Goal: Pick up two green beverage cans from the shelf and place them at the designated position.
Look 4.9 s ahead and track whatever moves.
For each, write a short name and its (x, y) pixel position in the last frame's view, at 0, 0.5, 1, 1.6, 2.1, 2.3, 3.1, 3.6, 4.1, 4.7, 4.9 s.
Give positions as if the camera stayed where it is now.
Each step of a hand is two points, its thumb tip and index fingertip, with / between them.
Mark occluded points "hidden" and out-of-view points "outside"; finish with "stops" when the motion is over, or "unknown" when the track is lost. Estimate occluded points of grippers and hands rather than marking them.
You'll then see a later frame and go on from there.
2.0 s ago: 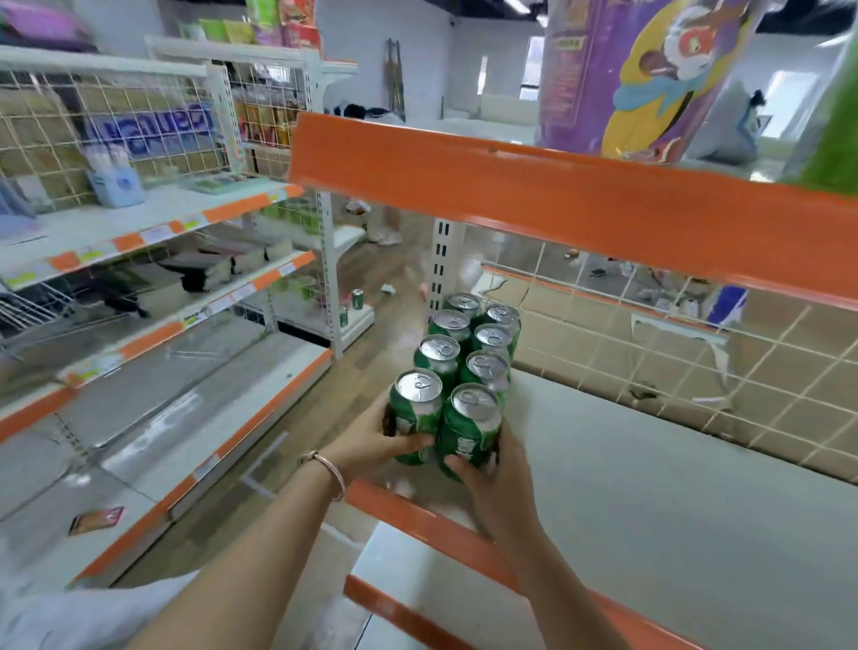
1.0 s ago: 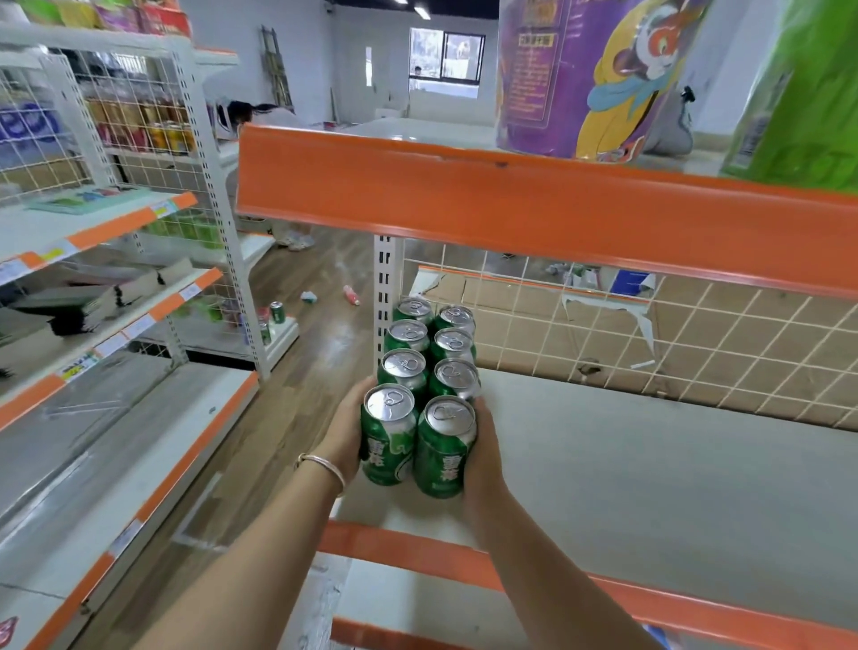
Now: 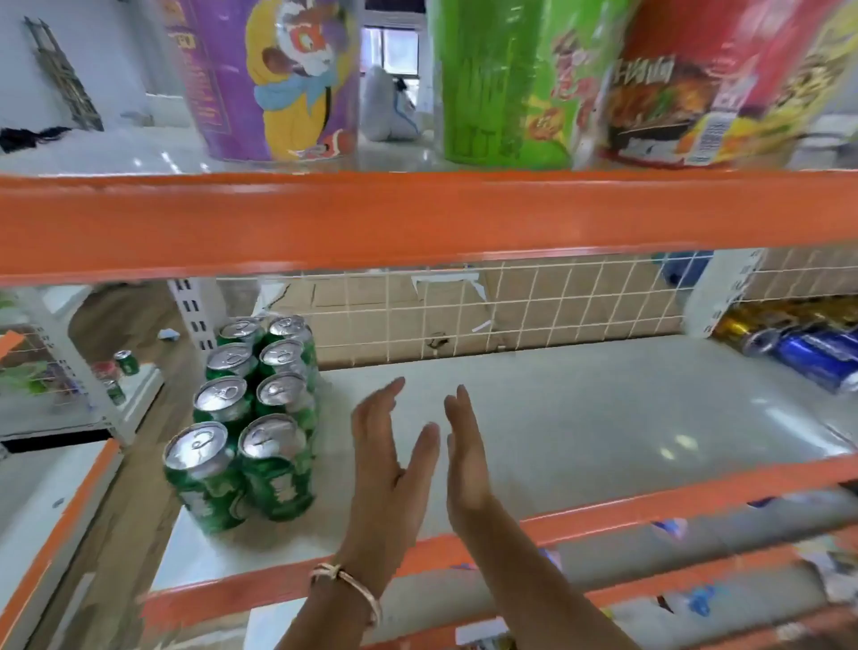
left hand: (433, 421)/(407, 378) outside/(840, 457) outside outside outside outside outside outside outside outside outside
right hand: (453, 410)/(460, 386) outside outside outside outside outside outside outside outside outside outside

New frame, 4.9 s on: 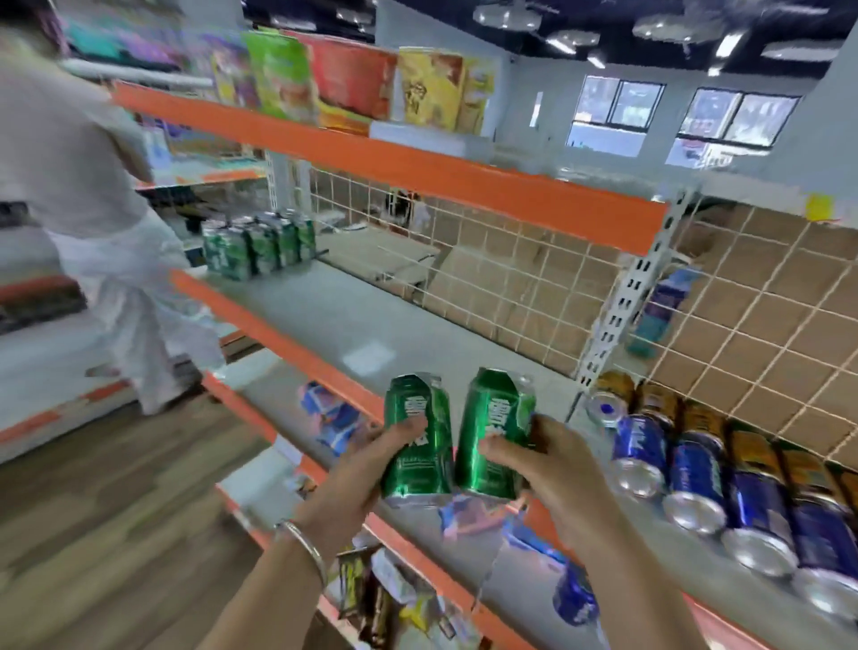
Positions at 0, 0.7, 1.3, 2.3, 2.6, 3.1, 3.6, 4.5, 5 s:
green beverage can: (417, 440) (251, 315) (244, 277) (243, 263) (242, 261) (254, 255) (281, 245) (272, 237) hidden
green beverage can: (495, 434) (289, 303) (261, 269) (294, 237) (297, 237) (264, 210) (264, 210) (264, 210) hidden
left hand: (436, 435)/(444, 432) (264, 303)/(265, 307) (253, 290)/(255, 276) (252, 290)/(254, 266) (254, 292)/(251, 263) (266, 283)/(268, 255) (262, 289)/(266, 268) (278, 278)/(283, 267) (387, 355)/(403, 341)
right hand: (478, 449)/(486, 439) (292, 321)/(297, 312) (266, 298)/(279, 279) (293, 254)/(320, 248) (298, 254)/(326, 249) (261, 286)/(267, 270) (277, 268)/(298, 254) (297, 279)/(333, 273) (389, 365)/(435, 367)

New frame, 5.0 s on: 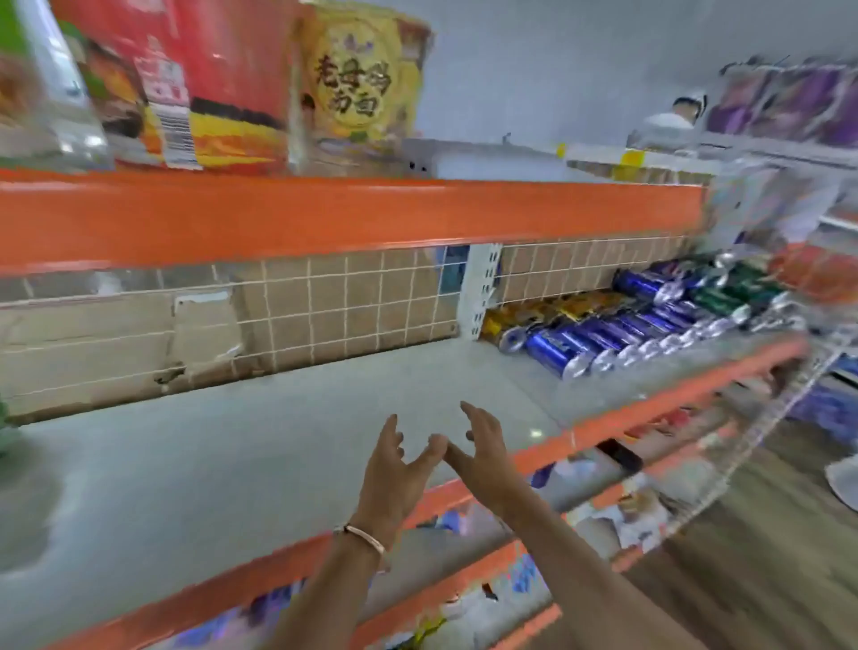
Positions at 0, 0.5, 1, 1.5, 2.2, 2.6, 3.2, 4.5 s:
green beverage can: (724, 306) (724, 306) (724, 306) (724, 306) (738, 300) (741, 293) (734, 291) (625, 484)
green beverage can: (760, 293) (760, 293) (760, 293) (760, 293) (760, 293) (760, 290) (750, 280) (614, 431)
left hand: (440, 438)/(396, 414) (695, 425)/(631, 397) (751, 347)/(708, 330) (771, 312)/(723, 307) (755, 284)/(744, 295) (757, 273)/(748, 286) (752, 278)/(738, 283) (627, 458)/(610, 454)
right hand: (434, 445)/(461, 407) (681, 426)/(699, 405) (742, 355)/(758, 345) (753, 318)/(760, 320) (756, 295)/(755, 304) (775, 275)/(779, 274) (764, 278)/(756, 279) (636, 443)/(603, 450)

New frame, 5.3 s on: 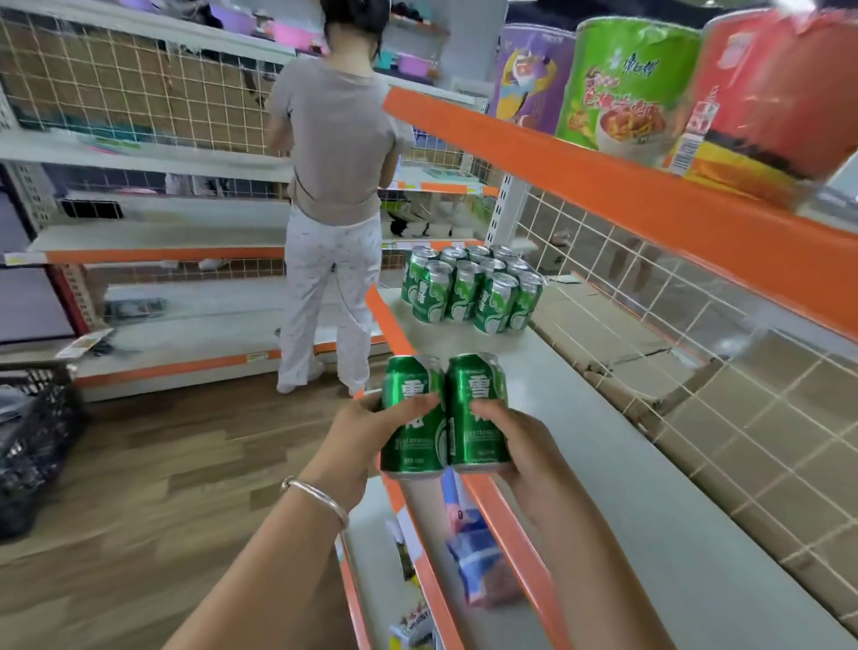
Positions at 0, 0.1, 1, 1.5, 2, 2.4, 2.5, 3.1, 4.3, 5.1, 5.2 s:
green beverage can: (414, 414) (414, 395) (416, 313) (435, 320) (449, 310) stops
green beverage can: (479, 411) (476, 395) (475, 304) stops
left hand: (434, 405)/(428, 397) (431, 378)/(428, 383) (422, 310)/(426, 307) (436, 330)/(445, 304) (432, 306)/(437, 284) (430, 333)/(433, 326) (448, 343)/(450, 338) outside unknown
right hand: (469, 408)/(460, 410) (467, 384)/(457, 392) (454, 306)/(488, 299) (463, 320)/(493, 317) (422, 318)/(449, 318) (439, 335)/(473, 320) (457, 343)/(499, 333) outside unknown

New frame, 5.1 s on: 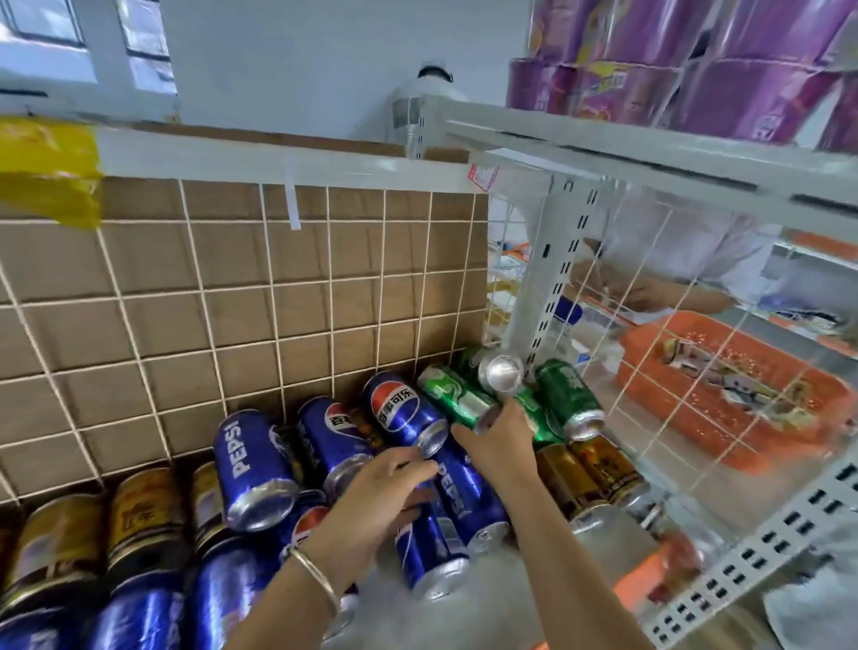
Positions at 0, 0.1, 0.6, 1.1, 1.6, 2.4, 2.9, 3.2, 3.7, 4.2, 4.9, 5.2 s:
green beverage can: (457, 397) (460, 395) (477, 418) (435, 427) (423, 453) (227, 528) hidden hidden hidden hidden hidden hidden
green beverage can: (492, 369) (492, 369) (492, 369) (471, 384) (459, 372) (324, 455) hidden hidden hidden hidden hidden hidden
left hand: (439, 464)/(438, 455) (443, 462)/(443, 455) (478, 412)/(486, 422) (441, 406)/(441, 412) (428, 428)/(429, 438) (255, 499)/(268, 477) unknown
right hand: (450, 426)/(492, 408) (452, 422)/(495, 408) (493, 421)/(484, 438) (464, 381)/(459, 401) (451, 347)/(441, 377) (329, 450)/(309, 437) unknown

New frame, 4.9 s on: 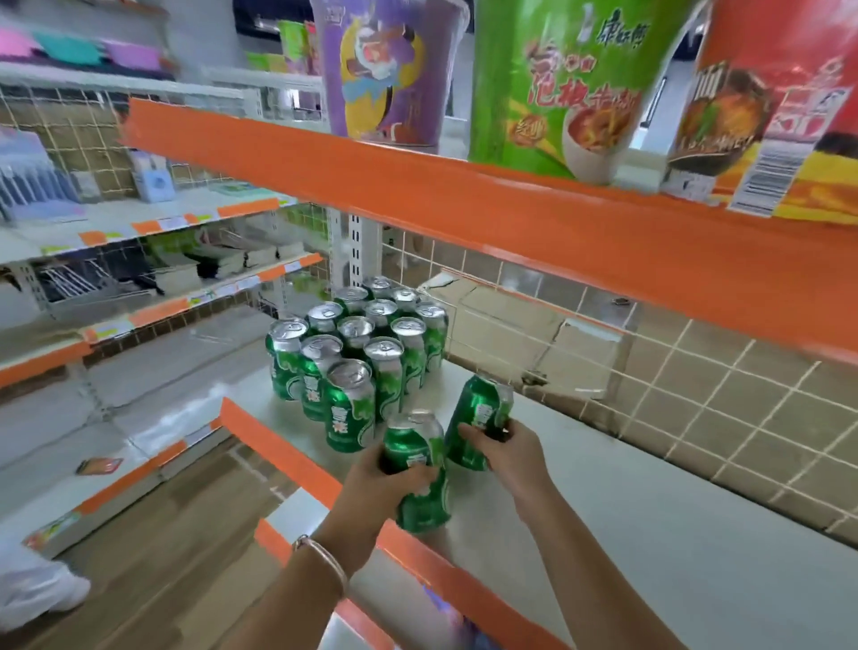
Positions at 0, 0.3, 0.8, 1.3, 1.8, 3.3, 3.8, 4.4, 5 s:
green beverage can: (409, 351) (409, 351) (409, 351) (409, 351) (408, 339) (387, 315) stops
green beverage can: (385, 375) (385, 375) (385, 375) (385, 375) (385, 375) (392, 359) (389, 357) stops
green beverage can: (417, 470) (407, 461) (404, 461) (407, 461) (405, 462) (405, 459) (408, 462) (405, 443) (441, 389)
green beverage can: (479, 421) (454, 370) (446, 339) (452, 339) (426, 317) stops
left hand: (440, 480)/(426, 454) (426, 482)/(418, 436) (412, 485)/(414, 432) (413, 487)/(416, 437) (413, 483)/(413, 438) (411, 478)/(413, 436) (413, 482)/(416, 437) (412, 446)/(419, 419) (435, 468)/(429, 410)
right hand: (458, 428)/(474, 427) (438, 389)/(470, 376) (440, 362)/(472, 354) (450, 375)/(475, 366) (409, 343)/(402, 307) (395, 368)/(379, 319) (333, 409)/(337, 356) (406, 397)/(413, 375) (426, 411)/(442, 378)

